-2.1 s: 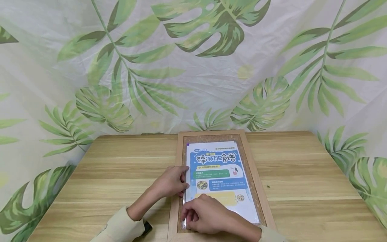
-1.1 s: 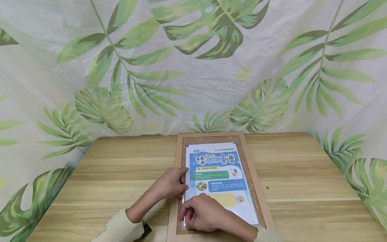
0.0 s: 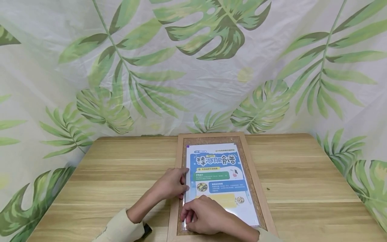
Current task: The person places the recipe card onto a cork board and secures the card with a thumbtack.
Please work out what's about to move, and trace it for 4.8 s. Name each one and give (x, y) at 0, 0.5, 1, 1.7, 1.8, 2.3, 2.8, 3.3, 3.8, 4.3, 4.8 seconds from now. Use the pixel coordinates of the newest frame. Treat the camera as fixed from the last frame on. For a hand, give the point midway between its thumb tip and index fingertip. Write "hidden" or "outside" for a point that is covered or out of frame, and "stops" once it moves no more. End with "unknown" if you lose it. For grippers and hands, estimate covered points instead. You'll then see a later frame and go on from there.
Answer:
right hand: (179, 223) (186, 221) (198, 218) (225, 202) (227, 200) (243, 191) (257, 182) (259, 184) (256, 184) (257, 186) (258, 192)

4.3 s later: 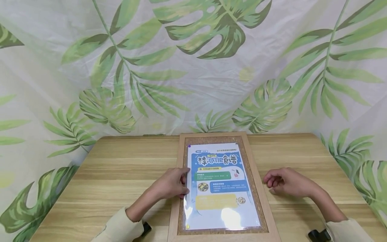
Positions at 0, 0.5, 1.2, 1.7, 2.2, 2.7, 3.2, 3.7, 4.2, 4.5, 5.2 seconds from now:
green thumbtack: (270, 190) (268, 191) (270, 197) (270, 204) (265, 212) (262, 214) (258, 217) (255, 222) (254, 223) hidden hidden
right hand: (258, 187) (260, 192) (262, 198) (262, 204) (257, 212) (252, 214) (249, 218) (247, 223) (244, 221) stops

